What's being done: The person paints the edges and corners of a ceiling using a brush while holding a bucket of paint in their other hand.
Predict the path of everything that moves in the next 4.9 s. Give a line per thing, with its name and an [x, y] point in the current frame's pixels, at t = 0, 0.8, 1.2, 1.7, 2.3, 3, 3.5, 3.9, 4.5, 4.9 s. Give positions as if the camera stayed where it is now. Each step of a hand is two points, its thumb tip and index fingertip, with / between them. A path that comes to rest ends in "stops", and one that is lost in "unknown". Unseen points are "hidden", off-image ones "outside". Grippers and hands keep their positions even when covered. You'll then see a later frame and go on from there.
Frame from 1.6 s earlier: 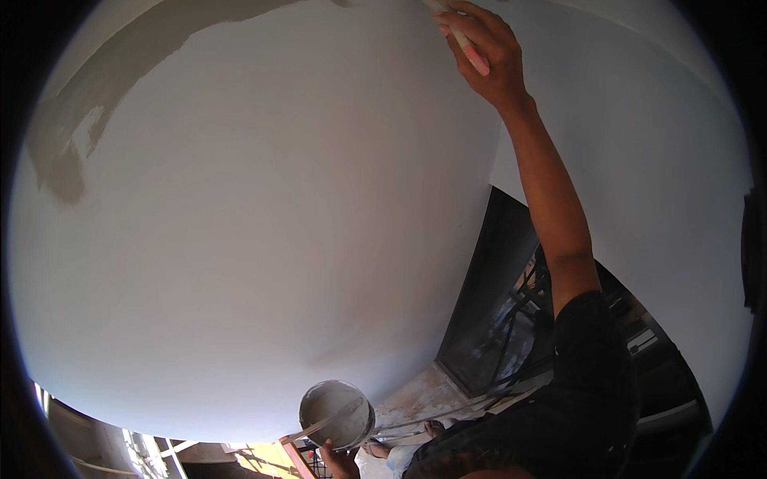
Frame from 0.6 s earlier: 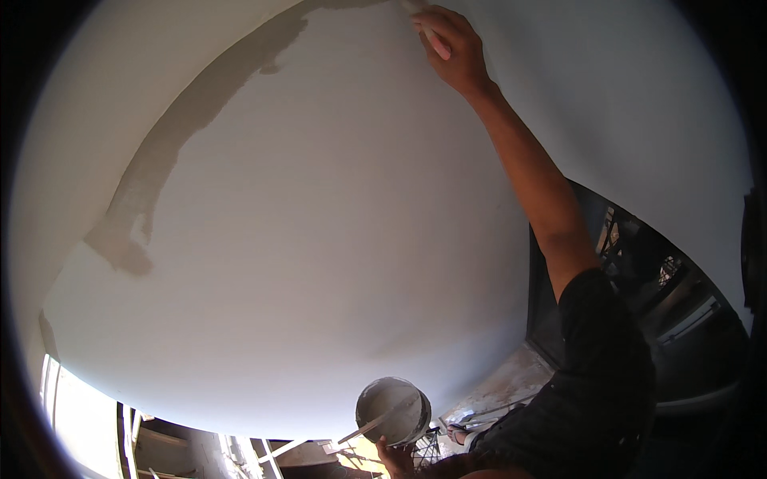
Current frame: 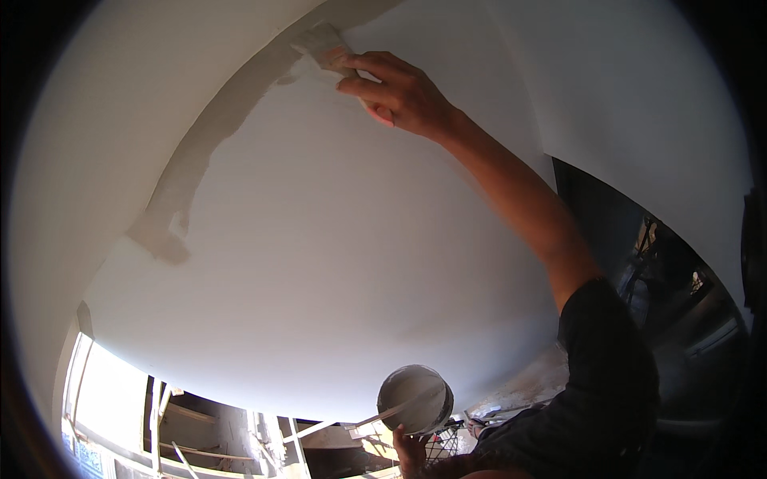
paintbrush with pink-tipped handle: [345, 67] [488, 23] outside [466, 1] [409, 28] outside outside [514, 46] [557, 163] [512, 334]
paint bucket with stir stick: [415, 400] [410, 402] [409, 402] [416, 401] [418, 402] [426, 400] [428, 402] [437, 401] [445, 395] [475, 363]
left hand: [401, 427]/[405, 417] [396, 427]/[401, 419] [395, 425]/[400, 417] [400, 425]/[406, 416] [401, 423]/[408, 414] [406, 423]/[415, 414] [411, 424]/[419, 415] [416, 426]/[422, 415] [425, 417]/[428, 403] [455, 392]/[452, 378]
right hand: [383, 89]/[355, 81] [478, 25]/[484, 14] [454, 11]/outside outside [421, 25]/[412, 14] [447, 1]/outside outside outside [567, 165]/[570, 157] [512, 334]/[515, 327]

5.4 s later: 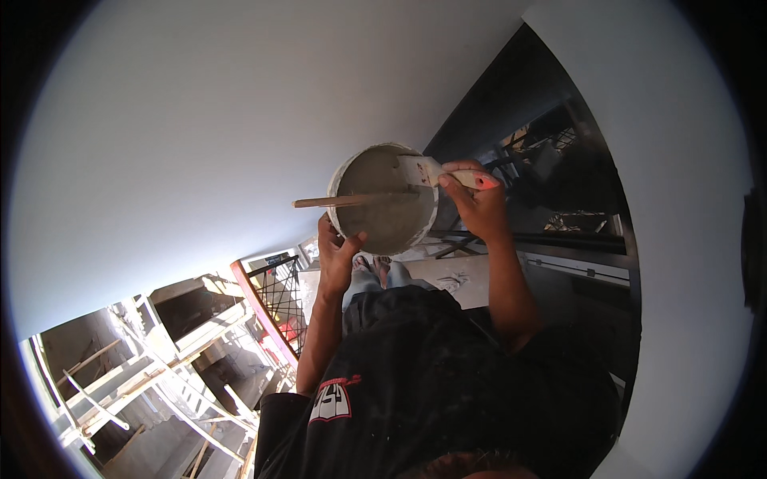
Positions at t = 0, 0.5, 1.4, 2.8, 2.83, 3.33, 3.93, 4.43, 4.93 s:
paintbrush with pink-tipped handle: [443, 175] [450, 175] [625, 18] hidden hidden hidden hidden hidden [565, 22]
paint bucket with stir stick: [383, 199] [383, 192] [383, 190] [334, 232] stops
left hand: [363, 233]/[346, 208] [355, 224]/[346, 201] [339, 224]/[343, 202] [310, 262]/[310, 250] stops
right hand: [440, 179]/[443, 171] [477, 175]/[465, 175] [626, 21]/[633, 23] unknown

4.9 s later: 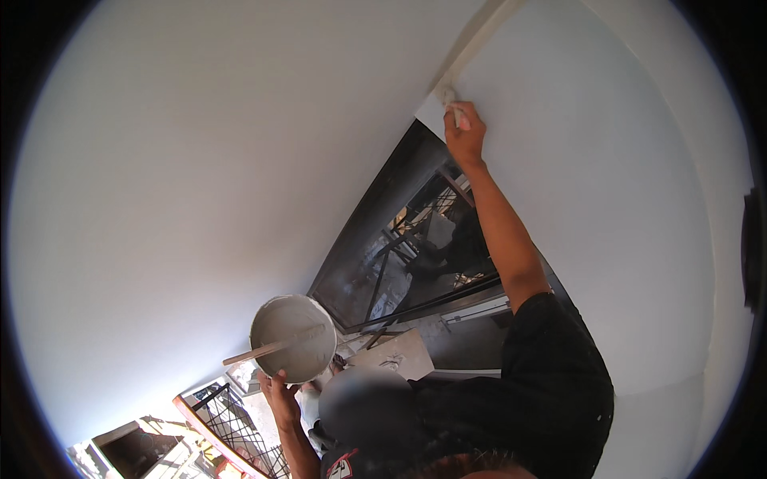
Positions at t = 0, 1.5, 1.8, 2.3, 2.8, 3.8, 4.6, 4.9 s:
paintbrush with pink-tipped handle: [455, 109] [466, 97] [442, 127] [517, 25] [556, 10] outside outside outside
paint bucket with stir stick: [294, 339] [278, 337] [281, 335] [286, 336] [287, 336] [287, 335] [276, 330] [271, 332]
left hand: [280, 371]/[272, 361] [267, 371]/[256, 355] [268, 370]/[256, 354] [274, 371]/[263, 354] [273, 370]/[263, 355] [275, 367]/[265, 354] [269, 367]/[256, 354] [269, 370]/[255, 354]
right hand: [450, 109]/[455, 105] [468, 91]/[469, 94] [443, 125]/[446, 126] [521, 24]/[522, 25] [552, 11]/[558, 6] outside [447, 4]/outside [446, 3]/outside

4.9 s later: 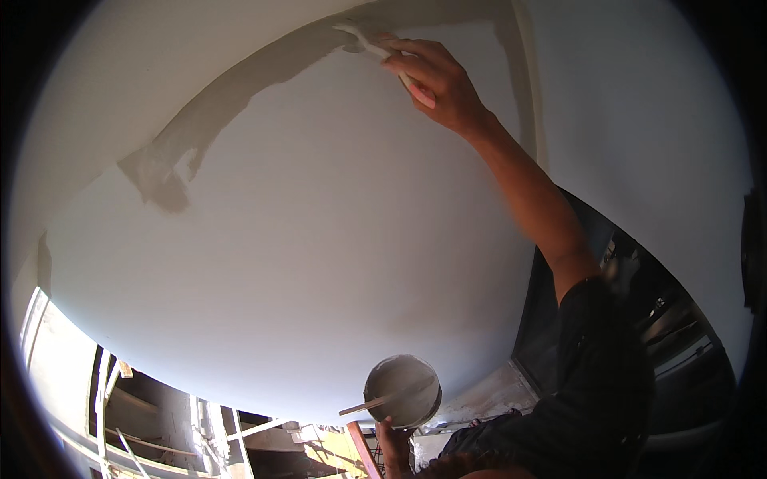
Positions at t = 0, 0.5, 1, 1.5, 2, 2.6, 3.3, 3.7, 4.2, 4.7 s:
paintbrush with pink-tipped handle: [386, 56] [399, 79] [512, 58] [512, 56] [543, 316] [450, 403] [448, 401] [453, 402] [467, 419] [487, 438]
paint bucket with stir stick: [403, 392] [398, 391] [400, 389] [401, 390] [411, 398] [418, 403] [418, 406] [425, 407] [425, 408] [433, 409]
left hand: [387, 419]/[387, 406] [382, 421]/[384, 407] [379, 417]/[381, 404] [380, 417]/[384, 404] [387, 420]/[387, 400] [390, 422]/[392, 396] [391, 423]/[392, 398] [396, 420]/[401, 395] [387, 416]/[402, 391] [388, 418]/[414, 396]
right hand: [409, 74]/[389, 63] [414, 92]/[403, 83] [507, 66]/[510, 54] [503, 63]/[504, 55] [557, 321]/[559, 313] [447, 408]/[451, 401] [440, 404]/[453, 397] [444, 402]/[456, 404] [470, 421]/[480, 417] [503, 455]/[498, 446]

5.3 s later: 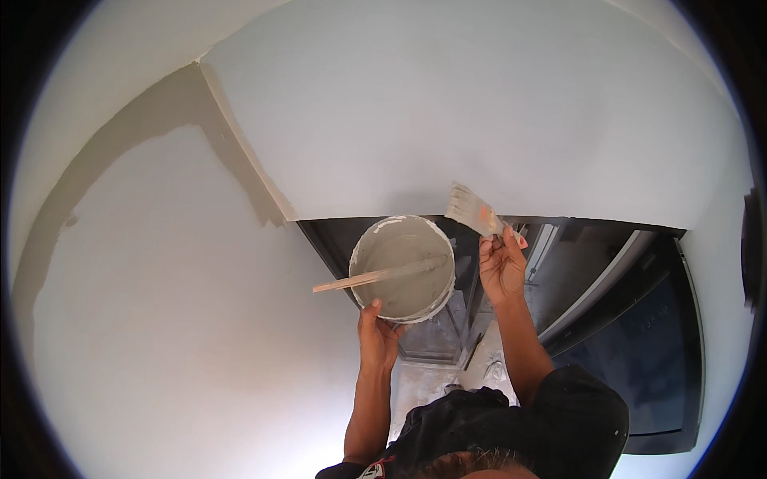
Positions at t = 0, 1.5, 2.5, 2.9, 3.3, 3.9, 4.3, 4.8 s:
paintbrush with pink-tipped handle: [487, 219] [468, 21] outside outside outside outside outside outside
paint bucket with stir stick: [401, 269] [387, 274] [376, 280] stops
left hand: [376, 300]/[381, 288] [367, 305]/[364, 297] [364, 312]/[358, 307] stops
right hand: [510, 229]/[503, 225] [468, 23]/[473, 18] outside outside outside outside outside outside

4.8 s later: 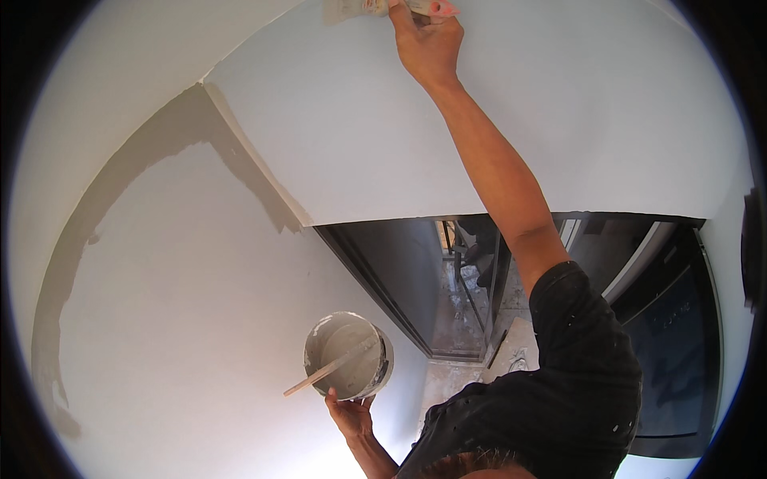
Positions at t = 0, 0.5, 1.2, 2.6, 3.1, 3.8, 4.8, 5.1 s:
paintbrush with pink-tipped handle: [397, 5] [405, 4] [415, 0] outside [471, 9] [390, 14] [371, 6] [372, 5]
right hand: [395, 4]/outside [402, 3]/outside [412, 0]/outside outside [458, 3]/outside [388, 12]/[389, 8] [364, 2]/[362, 6] [366, 3]/[365, 7]

